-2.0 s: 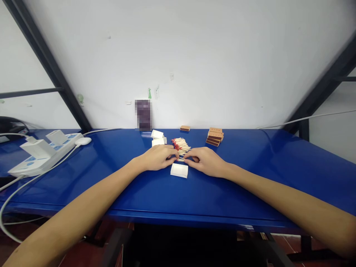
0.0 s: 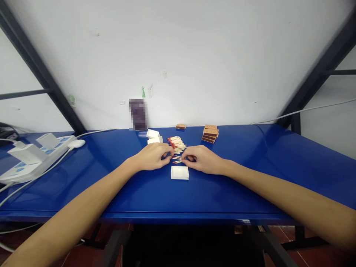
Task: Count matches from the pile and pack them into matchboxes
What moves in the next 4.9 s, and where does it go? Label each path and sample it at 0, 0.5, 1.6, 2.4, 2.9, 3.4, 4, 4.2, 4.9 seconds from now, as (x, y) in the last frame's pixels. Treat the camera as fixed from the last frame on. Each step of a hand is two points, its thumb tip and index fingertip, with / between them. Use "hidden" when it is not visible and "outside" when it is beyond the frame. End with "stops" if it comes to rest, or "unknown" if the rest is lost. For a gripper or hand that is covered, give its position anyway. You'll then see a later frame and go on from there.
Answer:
right hand: (184, 160)/(184, 163) (183, 160)/(186, 162) (183, 160)/(184, 161) (183, 163)/(184, 163) (184, 155)/(180, 153) (185, 154)/(179, 155) (184, 157)/(177, 155) stops

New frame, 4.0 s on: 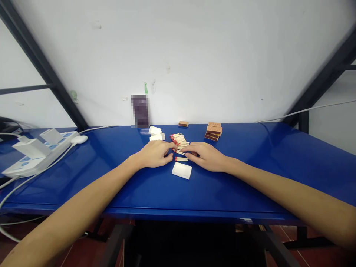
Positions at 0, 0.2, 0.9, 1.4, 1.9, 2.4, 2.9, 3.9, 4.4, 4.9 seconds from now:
left hand: (171, 154)/(176, 152) (171, 154)/(176, 152) (170, 155)/(177, 152) (171, 155)/(176, 153) (171, 155)/(176, 152) (171, 155)/(176, 153) (170, 154)/(174, 154) (168, 153)/(171, 154) stops

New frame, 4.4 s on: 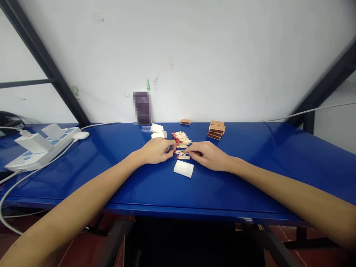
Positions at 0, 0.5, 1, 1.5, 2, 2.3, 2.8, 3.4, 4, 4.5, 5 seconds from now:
left hand: (172, 151)/(172, 153) (172, 152)/(171, 154) (172, 152)/(172, 153) (175, 156)/(174, 154) (174, 154)/(174, 153) (173, 152)/(177, 150) stops
right hand: (190, 153)/(183, 156) (192, 153)/(183, 156) (191, 151)/(180, 150) (191, 153)/(181, 152) (190, 153)/(181, 152) (191, 153)/(182, 153) (192, 150)/(183, 149) stops

